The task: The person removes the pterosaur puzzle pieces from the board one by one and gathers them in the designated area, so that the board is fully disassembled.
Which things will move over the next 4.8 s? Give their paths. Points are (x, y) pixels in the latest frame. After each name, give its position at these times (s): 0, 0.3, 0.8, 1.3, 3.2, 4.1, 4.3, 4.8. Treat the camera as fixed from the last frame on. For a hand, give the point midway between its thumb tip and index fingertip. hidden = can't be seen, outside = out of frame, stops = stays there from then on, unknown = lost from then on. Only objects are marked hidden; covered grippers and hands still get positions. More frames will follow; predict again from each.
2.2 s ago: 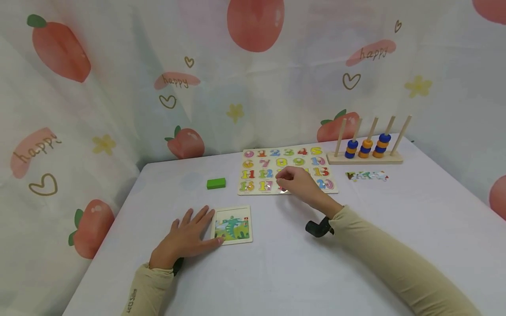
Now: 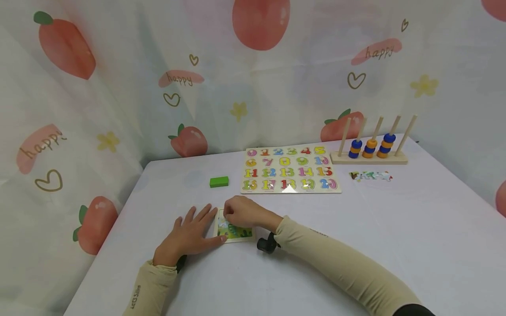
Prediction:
white and pale blue puzzle piece: (224, 224) (224, 223) (226, 219) (241, 213) (326, 185) (362, 182) (363, 184) (364, 186)
right hand: (235, 218) (235, 217) (237, 212) (253, 206) (336, 180) (373, 176) (375, 179) (376, 180)

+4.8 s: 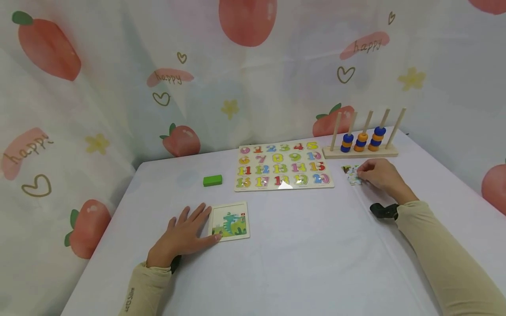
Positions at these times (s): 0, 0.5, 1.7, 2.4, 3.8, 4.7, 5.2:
teal dinosaur body puzzle piece: (229, 222) (229, 222) (229, 222) (229, 222) (229, 222) (228, 218) (242, 211)
right hand: (368, 174) (352, 166) (284, 184) (253, 200) (237, 214) (236, 210) (251, 200)

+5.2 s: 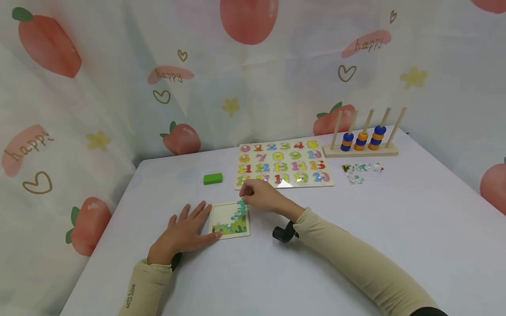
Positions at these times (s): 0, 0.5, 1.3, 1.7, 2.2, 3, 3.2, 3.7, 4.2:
teal dinosaur body puzzle piece: (242, 209) (265, 199) (303, 185) (327, 178) (355, 175) (370, 179) stops
right hand: (251, 199) (272, 189) (310, 176) (335, 170) (362, 167) (378, 170) (378, 171) (379, 169) (354, 167)

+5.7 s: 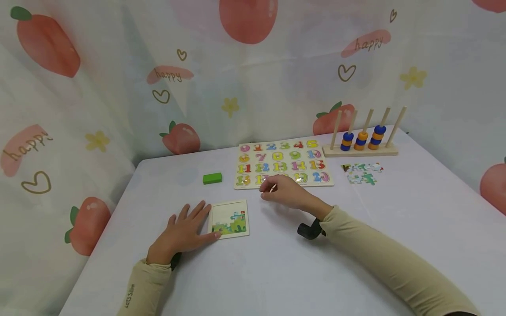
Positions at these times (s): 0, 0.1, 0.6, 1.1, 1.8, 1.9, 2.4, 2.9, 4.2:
blue and green puzzle piece with red spot: (239, 217) (239, 217) (239, 217) (239, 217) (238, 217) (238, 216) (239, 216) (238, 215) (248, 210)
right hand: (270, 195) (266, 198) (251, 210) (246, 218) (245, 210) (245, 210) (246, 211) (247, 211) (257, 204)

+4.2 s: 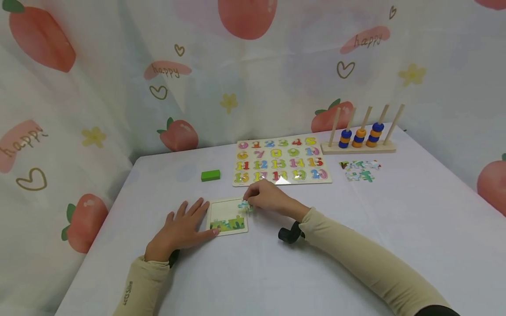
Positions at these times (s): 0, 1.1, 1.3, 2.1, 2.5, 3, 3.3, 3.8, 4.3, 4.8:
blue and green puzzle piece with red spot: (246, 207) (297, 186) (312, 182) (356, 173) (372, 172) (382, 173) stops
right hand: (255, 202) (306, 181) (319, 177) (368, 168) (383, 166) (395, 168) (395, 169) (384, 163) (360, 165) (329, 170)

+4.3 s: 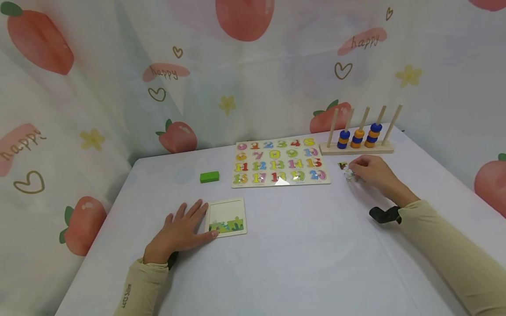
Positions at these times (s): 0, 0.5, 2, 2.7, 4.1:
right hand: (358, 166) (328, 171) (243, 206) (229, 219) (223, 217)

